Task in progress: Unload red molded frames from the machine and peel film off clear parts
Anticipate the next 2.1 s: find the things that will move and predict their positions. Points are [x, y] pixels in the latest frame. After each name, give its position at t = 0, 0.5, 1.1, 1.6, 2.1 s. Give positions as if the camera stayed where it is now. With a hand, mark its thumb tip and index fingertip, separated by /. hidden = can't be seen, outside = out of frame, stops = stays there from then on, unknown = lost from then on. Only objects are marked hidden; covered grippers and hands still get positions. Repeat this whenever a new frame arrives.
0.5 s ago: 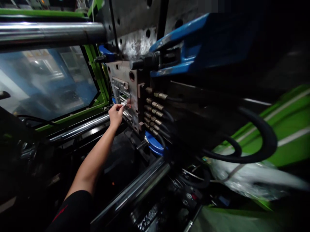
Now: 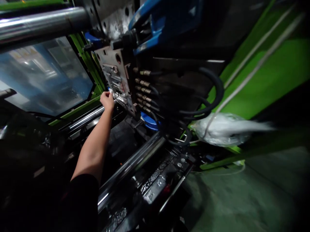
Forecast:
white wiping cloth: [110, 92] [176, 189] [243, 194] [253, 183] [263, 171]
left hand: [112, 93]/[112, 94] [177, 191]/[172, 184] outside/[231, 225] unknown

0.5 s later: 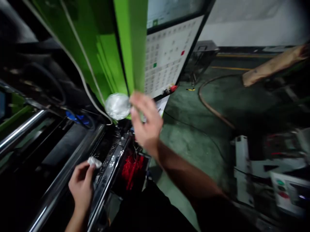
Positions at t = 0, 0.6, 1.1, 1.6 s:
white wiping cloth: [94, 162] [151, 141] [153, 131] [155, 122]
left hand: [94, 164]/[91, 161] [144, 164]/[142, 163] unknown
right hand: [136, 108]/[132, 96] [150, 136]/[151, 139] [146, 107]/[149, 105] [154, 122]/[154, 123]

